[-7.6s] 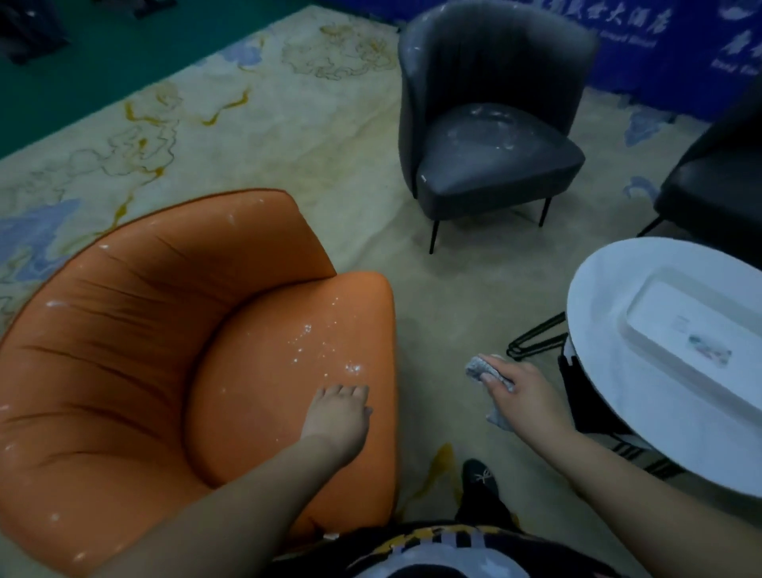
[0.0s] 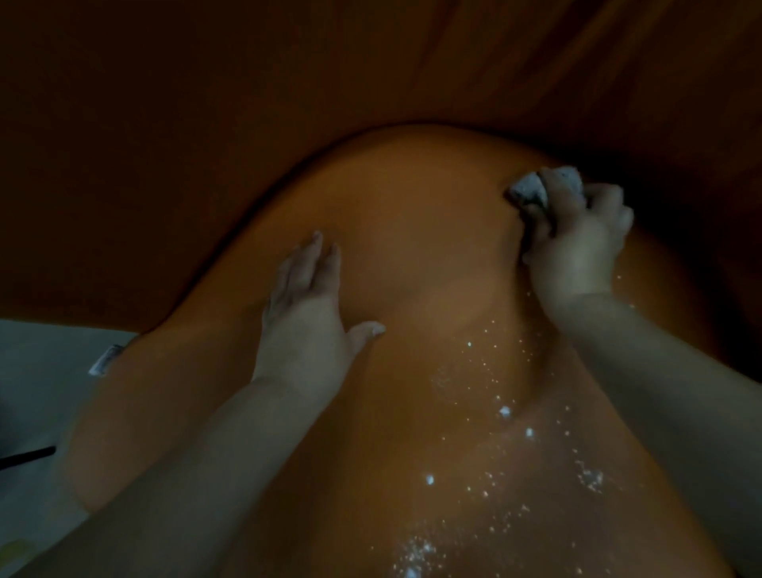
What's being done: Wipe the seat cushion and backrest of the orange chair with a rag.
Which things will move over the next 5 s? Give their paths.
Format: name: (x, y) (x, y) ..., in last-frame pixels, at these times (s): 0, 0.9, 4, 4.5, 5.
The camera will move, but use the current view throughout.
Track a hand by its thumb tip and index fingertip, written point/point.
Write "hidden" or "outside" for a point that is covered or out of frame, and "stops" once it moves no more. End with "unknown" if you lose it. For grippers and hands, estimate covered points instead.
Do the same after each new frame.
gray-white rag: hidden (556, 246) (646, 232) (559, 282) (469, 334)

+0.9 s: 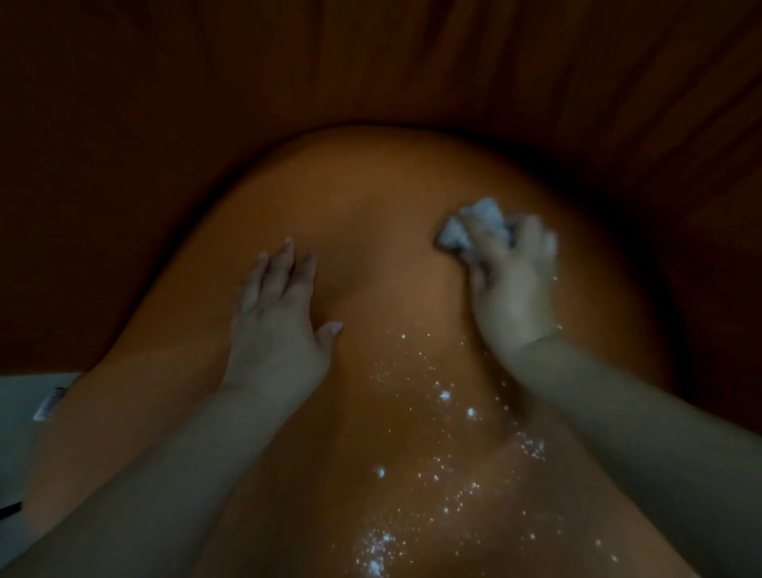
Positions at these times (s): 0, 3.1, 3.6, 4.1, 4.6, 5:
gray-white rag: (474, 228) (558, 202) (481, 262) (400, 325) (380, 357) (455, 367)
left hand: (333, 316)/(307, 246) (327, 332)/(319, 266) (320, 340)/(315, 276) (302, 379)/(299, 310) (294, 409)/(289, 341) (299, 440)/(297, 368)
right hand: (478, 256)/(469, 210) (560, 214)/(572, 182) unknown

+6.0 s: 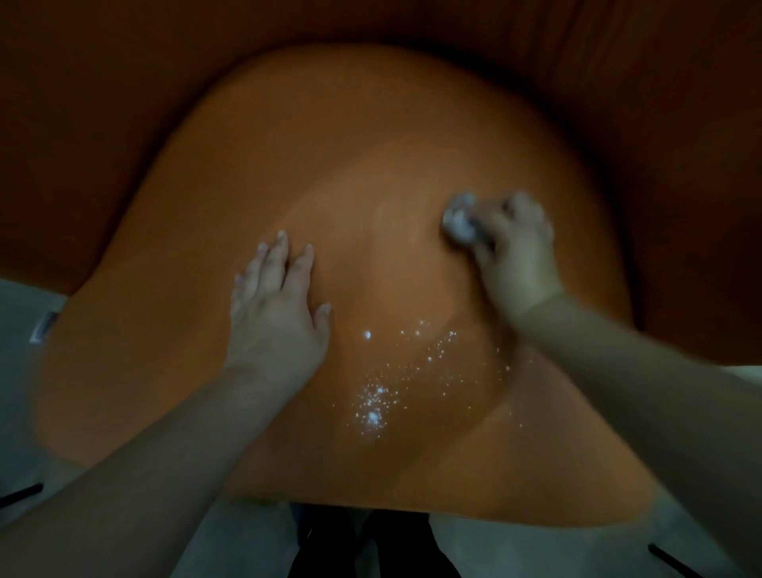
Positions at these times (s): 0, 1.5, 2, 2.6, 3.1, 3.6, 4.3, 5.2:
gray-white rag: (462, 220) (479, 364) (448, 371) (472, 303) (392, 300) (400, 356) (270, 385) (268, 419)
left hand: (324, 300)/(303, 241) (308, 358)/(301, 295) (304, 368)/(299, 302) (292, 387)/(292, 321) (288, 402)/(291, 337) (286, 404)/(289, 338) (195, 392)/(193, 336) (181, 393)/(164, 333)
right hand: (473, 236)/(465, 209) (479, 385)/(483, 349) (446, 384)/(458, 354) (462, 305)/(485, 294) (386, 305)/(387, 281) (394, 368)/(402, 334) (272, 405)/(267, 364) (251, 447)/(255, 403)

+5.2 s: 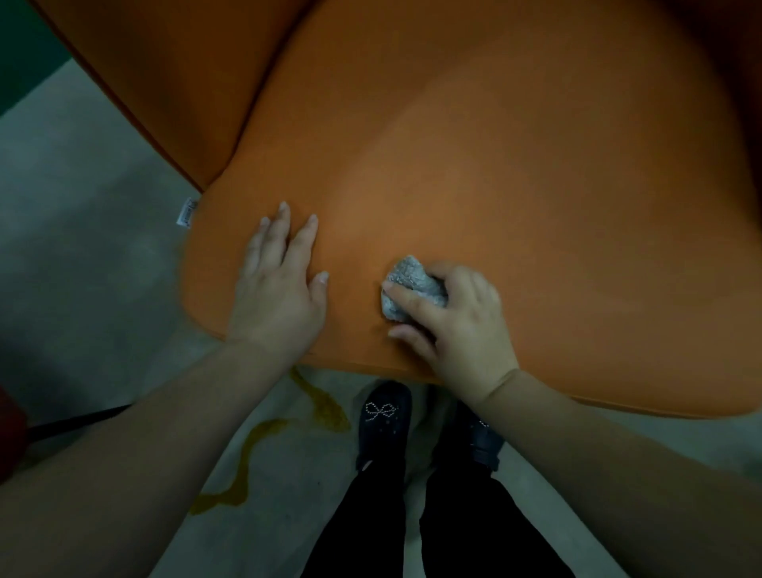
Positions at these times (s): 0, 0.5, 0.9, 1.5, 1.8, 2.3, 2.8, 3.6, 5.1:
gray-white rag: (410, 288) (419, 298) (428, 255) (518, 192) (683, 134) hidden hidden hidden hidden
left hand: (322, 267)/(308, 209) (343, 274)/(328, 218) (385, 265)/(377, 210) (378, 251)/(367, 198) (383, 244)/(368, 177) outside unknown
right hand: (395, 312)/(395, 275) (423, 317)/(407, 295) (425, 275)/(413, 246) (514, 213)/(503, 186) (674, 148)/(676, 106) unknown

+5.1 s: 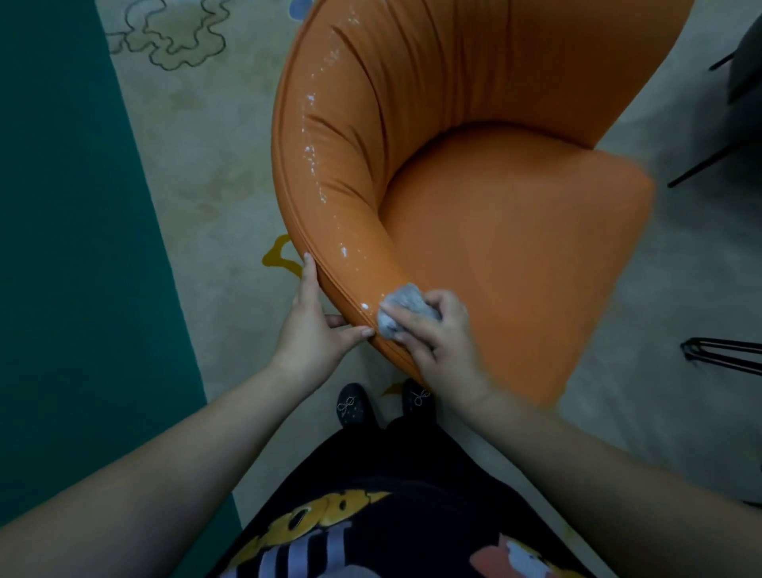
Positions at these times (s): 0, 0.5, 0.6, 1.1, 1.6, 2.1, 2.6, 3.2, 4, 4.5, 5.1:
gray-white rag: (405, 310) (369, 274) (383, 290) (388, 295) (383, 288) (381, 270) (353, 269) (329, 229) (362, 304) (347, 222) (322, 180)
left hand: (374, 332)/(307, 250) (349, 330)/(300, 241) (345, 324)/(295, 234) (341, 309)/(295, 229) (340, 307)/(296, 233) (328, 266)/(282, 221) (317, 258)/(286, 221) (296, 250)/(289, 218) (295, 251)/(284, 220) (295, 228)/(290, 202) (276, 167)/(275, 144)
right hand: (399, 332)/(389, 302) (368, 297)/(350, 269) (384, 316)/(367, 283) (387, 323)/(367, 290) (376, 323)/(365, 283) (371, 292)/(364, 265) (353, 294)/(338, 280) (325, 254)/(314, 243) (358, 326)/(347, 321) (338, 243)/(328, 213) (318, 206)/(304, 170)

